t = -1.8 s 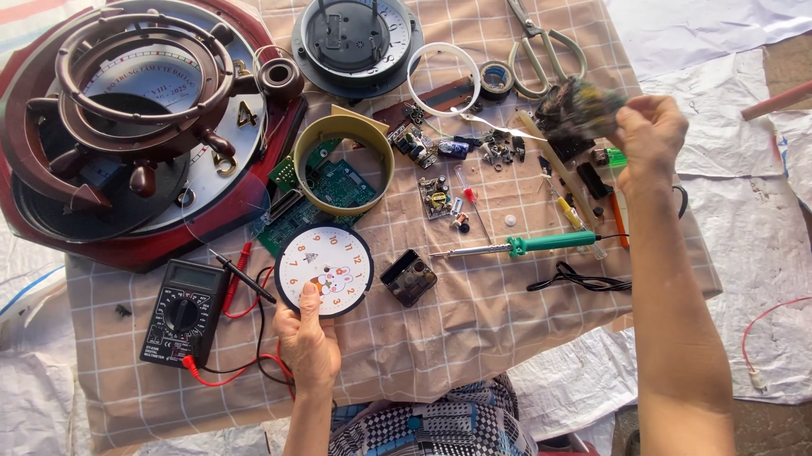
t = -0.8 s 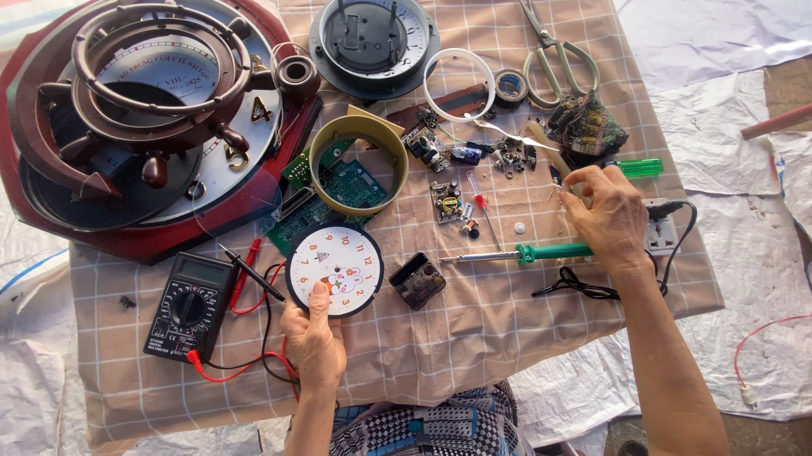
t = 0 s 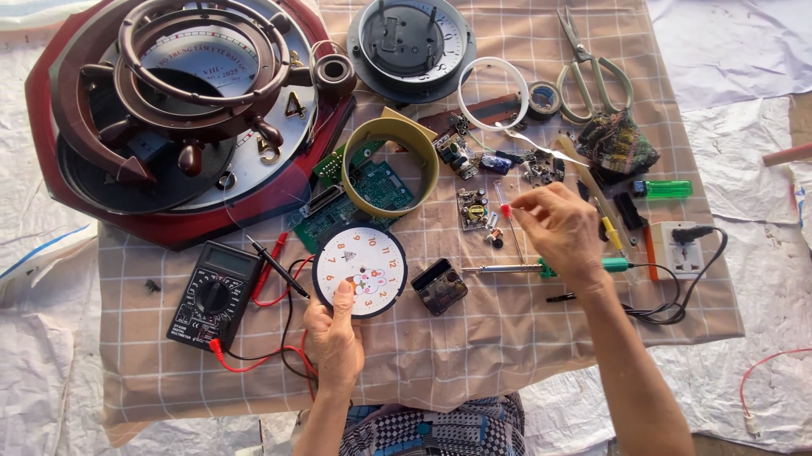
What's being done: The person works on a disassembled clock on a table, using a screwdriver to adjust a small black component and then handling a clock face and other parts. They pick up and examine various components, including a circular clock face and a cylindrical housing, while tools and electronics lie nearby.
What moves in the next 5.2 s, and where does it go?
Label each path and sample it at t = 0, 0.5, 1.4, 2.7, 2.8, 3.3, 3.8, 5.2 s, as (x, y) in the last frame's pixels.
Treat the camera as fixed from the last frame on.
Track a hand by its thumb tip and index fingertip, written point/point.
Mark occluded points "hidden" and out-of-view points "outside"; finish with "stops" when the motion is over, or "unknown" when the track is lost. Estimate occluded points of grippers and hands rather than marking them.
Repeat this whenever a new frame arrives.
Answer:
small white clock face with orange numbers: (360, 271) (358, 268) (360, 268) (361, 282) (368, 283) (380, 287) (388, 289) (386, 295)
left hand: (347, 290)/(348, 277) (344, 287)/(350, 282) (344, 285)/(350, 266) (335, 291)/(325, 266) (343, 291)/(331, 266) (365, 292)/(343, 268) (372, 293)/(353, 268) (366, 300)/(349, 274)
right hand: (514, 209)/(517, 207) (484, 210)/(485, 200) (477, 222)/(473, 201) (476, 231)/(473, 213) (484, 231)/(481, 214) (507, 239)/(506, 222) (512, 234)/(506, 216) (504, 232)/(500, 216)

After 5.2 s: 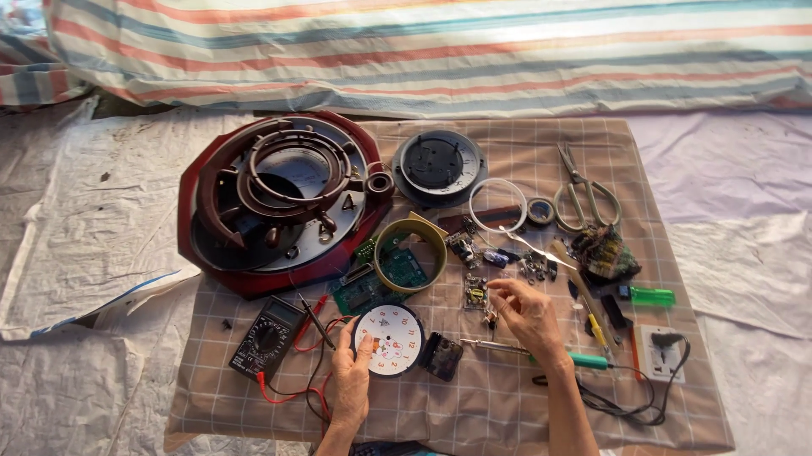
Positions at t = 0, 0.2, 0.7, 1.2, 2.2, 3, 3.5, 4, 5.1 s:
yellow cylindrical clock housing: (410, 253) (410, 253) (413, 246) (516, 250) (537, 263) (573, 279) (566, 277) (567, 279) (567, 286)
left hand: (369, 339)/(361, 316) (369, 338)/(362, 315) (370, 336)/(364, 315) (369, 335)/(362, 312) (368, 335)/(362, 313) (370, 336)/(364, 314) (370, 336)/(363, 314) (369, 335)/(363, 313) (379, 330)/(361, 299)
right hand: (491, 300)/(489, 285) (473, 297)/(468, 272) (426, 277)/(426, 269) (549, 283)/(535, 278) (566, 297)/(550, 297) (598, 316)/(581, 313) (592, 315)/(576, 314) (589, 317)/(574, 315) (588, 322)/(575, 323)

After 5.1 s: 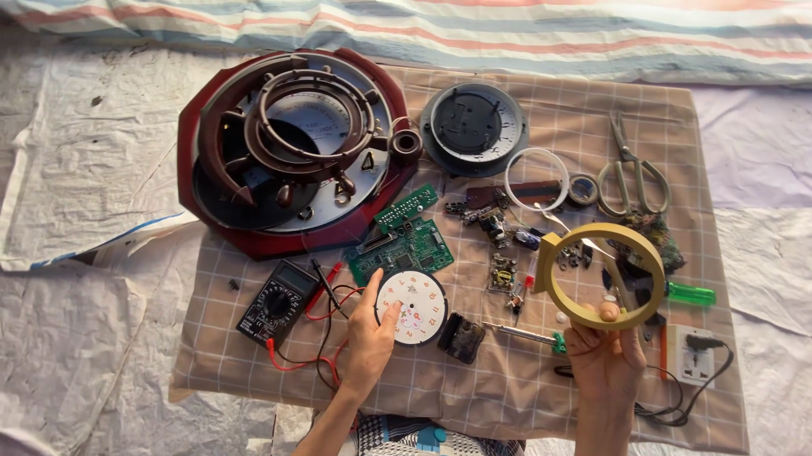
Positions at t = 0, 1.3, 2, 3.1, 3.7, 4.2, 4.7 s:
yellow cylindrical clock housing: (603, 276) (646, 316) (639, 319) (641, 327) (635, 327) stops
brown ship-wheel and anchor clock frame: (308, 124) (306, 124) (262, 98) (254, 119) (253, 134) (246, 133) (186, 59)
large black disc with square recess: (269, 177) (269, 177) (269, 177) (269, 177) (269, 177) (260, 183) (212, 119)
left hand: (396, 308)/(377, 273) (313, 173)/(314, 160) (282, 143)/(287, 118) (270, 172)/(276, 153) (266, 199)/(259, 180) (271, 201)/(266, 201) (238, 141)/(227, 132)
right hand: (628, 318)/(613, 318) (667, 356)/(650, 362) (661, 361)/(643, 355) (662, 368)/(642, 357) (658, 368)/(636, 358) stops

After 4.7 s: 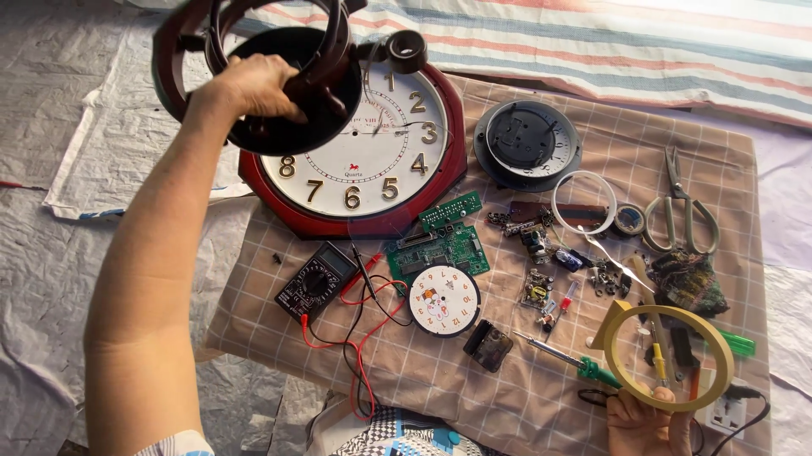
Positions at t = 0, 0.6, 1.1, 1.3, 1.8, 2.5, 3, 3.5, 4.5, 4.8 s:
yellow cylindrical clock housing: (666, 357) (674, 358) (686, 360) (688, 359) (700, 357) (653, 350) (607, 309) (522, 231) (458, 220) (458, 220)
brown ship-wheel and anchor clock frame: (273, 32) (325, 69) (343, 110) (346, 113) (354, 124) stops
large black disc with square recess: (289, 91) (331, 114) (344, 150) (348, 150) stops
left hand: (305, 116)/(295, 106) (336, 142)/(331, 130) (347, 174)/(342, 166) (358, 175)/(349, 157) (397, 233)/(403, 207) (469, 325)/(469, 304) (426, 317)/(430, 301) (425, 323)/(431, 308) (417, 324)/(421, 308) (416, 324)/(421, 309)
right hand: (683, 402)/(662, 384) (688, 408)/(668, 396) (701, 413)/(680, 404) (698, 408)/(680, 400) (712, 407)/(692, 399) (662, 395)/(651, 393) (644, 371)/(630, 345) (527, 281)/(538, 271) (525, 157)/(543, 115) (506, 173)/(518, 118)

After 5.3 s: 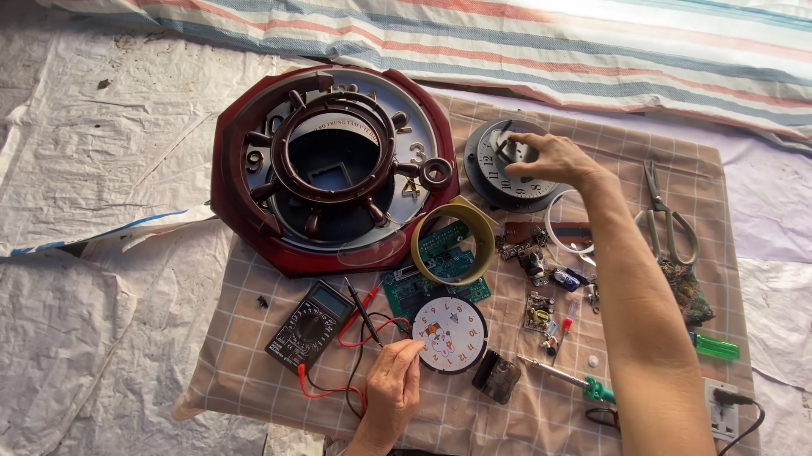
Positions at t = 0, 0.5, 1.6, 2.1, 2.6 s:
black round back plate with pegs: (506, 144) (543, 148) (573, 150) (554, 158) (446, 158)
right hand: (506, 168)/(511, 132) (549, 159)/(539, 128) (607, 151)/(578, 142) (575, 168)/(549, 142) (452, 192)/(453, 140)

